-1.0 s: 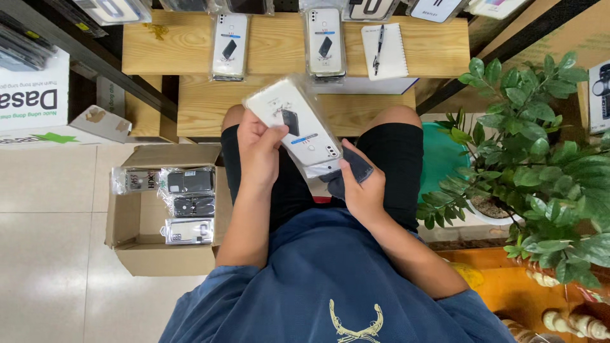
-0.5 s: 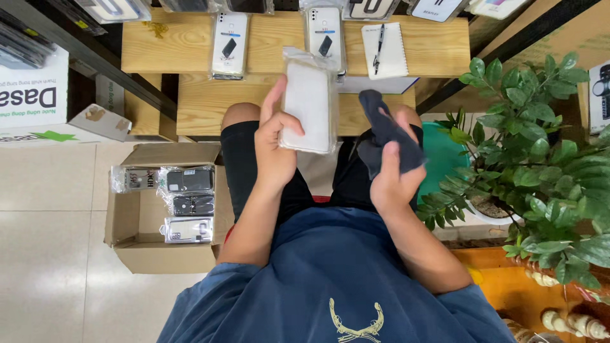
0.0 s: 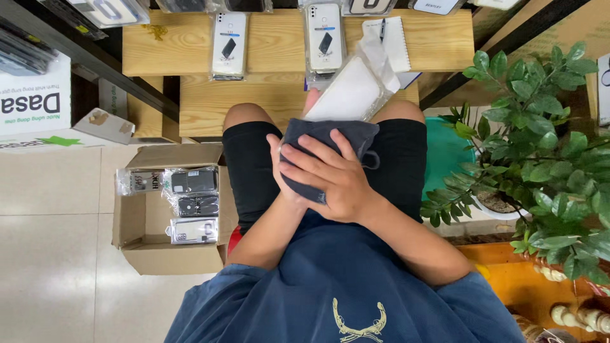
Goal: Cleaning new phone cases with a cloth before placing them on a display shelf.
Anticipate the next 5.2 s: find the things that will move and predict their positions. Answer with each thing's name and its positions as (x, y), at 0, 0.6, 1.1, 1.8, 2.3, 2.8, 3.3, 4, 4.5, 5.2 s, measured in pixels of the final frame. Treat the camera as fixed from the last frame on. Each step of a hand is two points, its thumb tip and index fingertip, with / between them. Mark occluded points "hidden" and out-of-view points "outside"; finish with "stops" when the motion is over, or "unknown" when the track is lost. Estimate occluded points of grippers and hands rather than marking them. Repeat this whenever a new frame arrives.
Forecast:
stack of clear phone cases in plastic sleeves: (343, 107) (333, 112) (342, 129) (322, 137) (326, 152) (332, 146) (334, 148) (329, 138) (318, 121) (331, 135)
dark grey cleaning cloth: (329, 151) (335, 134) (354, 117) (328, 138) (372, 129) (345, 125) (347, 129) (374, 148) (366, 142) (342, 114)
left hand: (279, 134)/(313, 97) (293, 147)/(326, 98) (307, 156)/(324, 108) (303, 139)/(309, 108) (334, 151)/(335, 123) (333, 159)/(349, 134) (331, 164)/(348, 150) (331, 135)/(317, 102) (294, 116)/(322, 108) (290, 130)/(335, 119)
right hand: (296, 199)/(282, 164) (301, 177)/(294, 146) (324, 152)/(323, 109) (309, 172)/(312, 135) (381, 111)/(372, 100) (318, 154)/(308, 129) (316, 155)/(305, 131) (379, 121)/(365, 134) (387, 115)/(365, 114) (309, 167)/(301, 126)

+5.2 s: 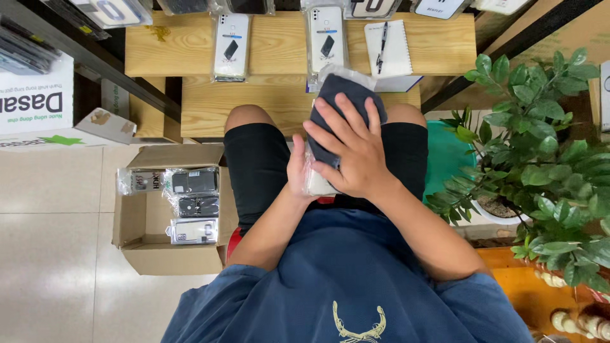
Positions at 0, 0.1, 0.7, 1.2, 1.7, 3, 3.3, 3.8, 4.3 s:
stack of clear phone cases in plastic sleeves: (332, 135) (332, 135) (319, 130) (311, 110) (325, 106) (327, 90) (328, 80) (353, 95) (343, 88)
dark grey cleaning cloth: (343, 114) (349, 105) (370, 128) (364, 133) (369, 132) (365, 135) (374, 130) (363, 139) (370, 136)
left hand: (291, 130)/(336, 119) (302, 140)/(337, 126) (302, 151)/(309, 98) (305, 136)/(299, 87) (327, 131)/(310, 90) (312, 89)/(322, 81) (317, 99)/(315, 70) (333, 121)/(330, 118) (333, 109)/(329, 91)
right hand: (309, 168)/(302, 126) (316, 150)/(310, 111) (397, 106)/(380, 102) (393, 112)/(378, 115) (387, 113)/(374, 115) stops

